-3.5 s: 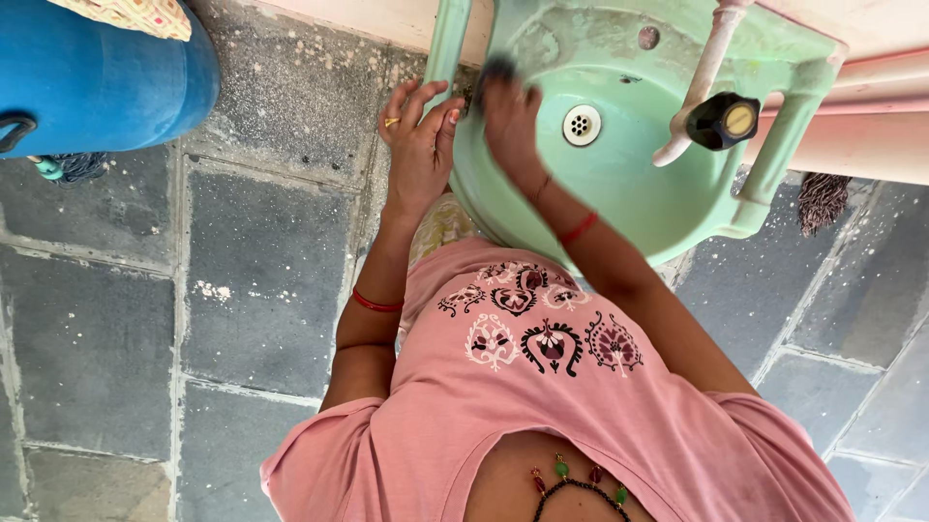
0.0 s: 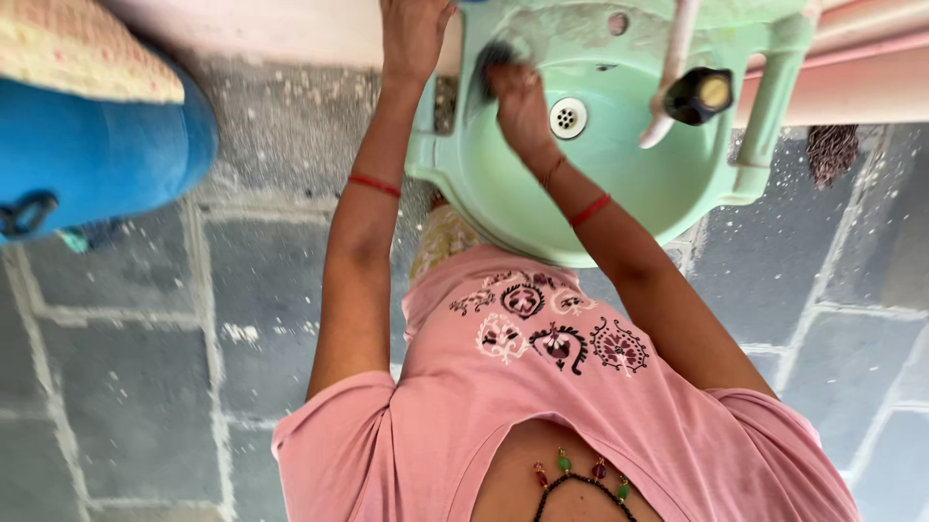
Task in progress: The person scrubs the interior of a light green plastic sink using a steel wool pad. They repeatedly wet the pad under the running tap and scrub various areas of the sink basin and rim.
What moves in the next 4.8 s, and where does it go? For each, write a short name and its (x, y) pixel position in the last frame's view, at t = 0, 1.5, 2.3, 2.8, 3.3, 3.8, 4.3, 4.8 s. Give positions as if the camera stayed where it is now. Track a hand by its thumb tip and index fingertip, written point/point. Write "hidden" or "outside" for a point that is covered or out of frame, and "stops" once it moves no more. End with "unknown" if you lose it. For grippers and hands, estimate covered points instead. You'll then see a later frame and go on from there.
dark steel wool pad: (495, 64) (580, 94) (590, 105) outside outside outside outside outside
right hand: (508, 95)/(492, 75) (582, 97)/(596, 79) (583, 97)/(605, 75) outside outside outside outside outside

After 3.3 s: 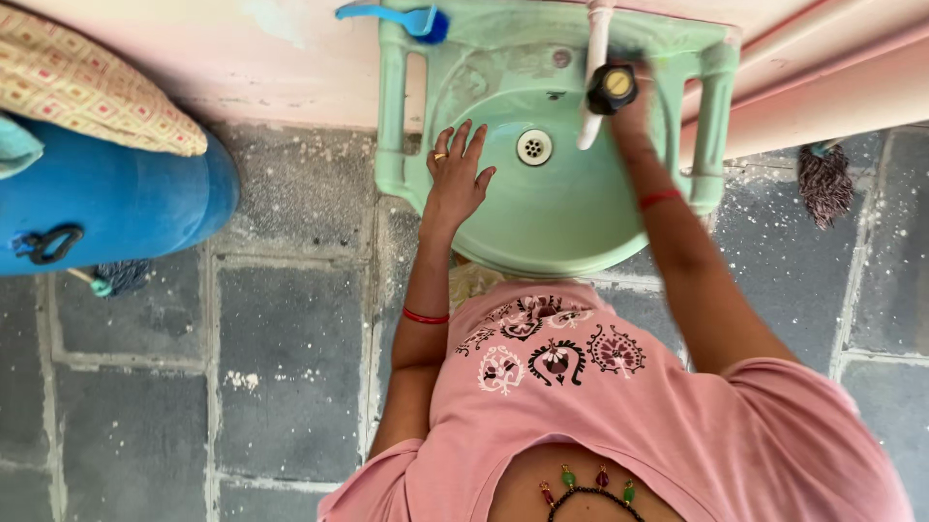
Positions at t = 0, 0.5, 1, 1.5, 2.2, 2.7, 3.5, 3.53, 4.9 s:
dark steel wool pad: (590, 67) (568, 57) (561, 28) (586, 32) (621, 38) (672, 37) (638, 58) (637, 64) (644, 50)
left hand: (493, 172)/(484, 128) (498, 174)/(489, 130) (503, 175)/(489, 128) (506, 170)/(492, 121) stops
right hand: (608, 83)/(602, 67) (586, 66)/(585, 53) (575, 53)/(572, 40) (613, 63)/(615, 49) (643, 52)/(627, 49) (669, 54)/(663, 45) (666, 67)/(642, 57) (669, 70)/(641, 61) (664, 57)/(646, 56)

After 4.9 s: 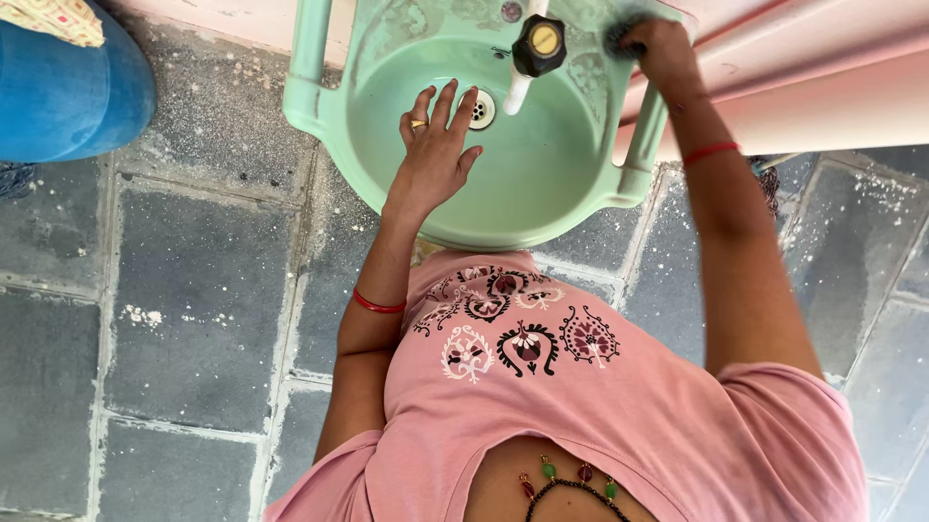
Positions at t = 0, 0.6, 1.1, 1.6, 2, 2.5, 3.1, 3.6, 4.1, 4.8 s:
dark steel wool pad: (624, 38) (627, 32) (624, 54) (627, 35) (629, 61) (617, 110) (614, 36) (626, 36) (621, 44) hidden
left hand: (477, 152)/(473, 92) (476, 155)/(471, 97) (473, 155)/(469, 96) (473, 154)/(469, 97) (467, 152)/(463, 93) (464, 149)/(457, 89) (464, 153)/(462, 95) (464, 154)/(460, 95) (467, 157)/(467, 105) (463, 157)/(465, 109)
right hand: (641, 51)/(625, 45) (646, 38)/(632, 35) (641, 60)/(621, 52) (647, 54)/(628, 42) (644, 61)/(629, 56) (635, 125)/(619, 109) (633, 46)/(617, 33) (641, 48)/(629, 33) (638, 60)/(619, 49) unknown

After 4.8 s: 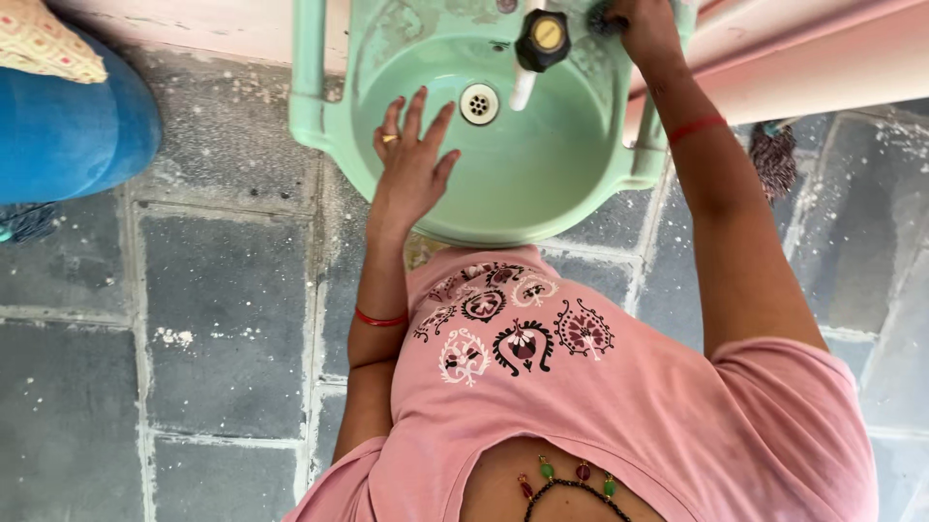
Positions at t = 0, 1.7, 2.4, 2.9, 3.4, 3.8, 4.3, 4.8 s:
dark steel wool pad: hidden (587, 29) (566, 27) (576, 24) (591, 50) (586, 60) (589, 47) (586, 26)
left hand: (455, 157)/(452, 109) (499, 83)/(469, 23) (516, 45)/outside (526, 47)/outside (534, 50)/outside (536, 51)/outside (541, 51)/outside (545, 60)/outside

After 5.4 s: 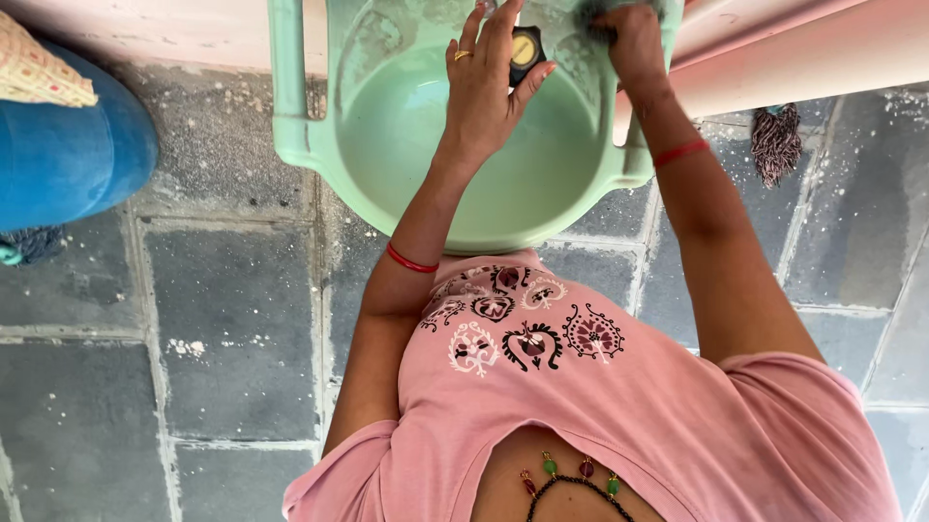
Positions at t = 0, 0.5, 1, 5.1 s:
dark steel wool pad: (592, 19) (613, 58) (609, 69) (581, 113)
right hand: (617, 33)/(597, 21) (625, 72)/(607, 61) (619, 79)/(610, 71) (585, 114)/(579, 103)

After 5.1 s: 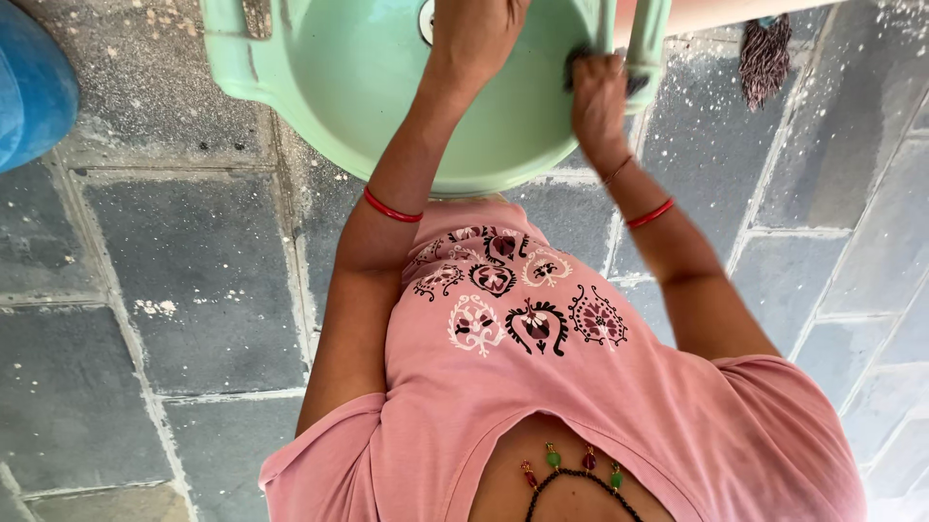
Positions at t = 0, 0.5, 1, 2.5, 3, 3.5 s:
dark steel wool pad: (585, 67) (598, 17) (591, 100) (604, 96) (599, 102) (610, 82)
right hand: (590, 68)/(584, 54) (600, 38)/(604, 3) (590, 101)/(597, 75) (603, 118)/(601, 89) (599, 122)/(595, 93) (608, 102)/(608, 74)

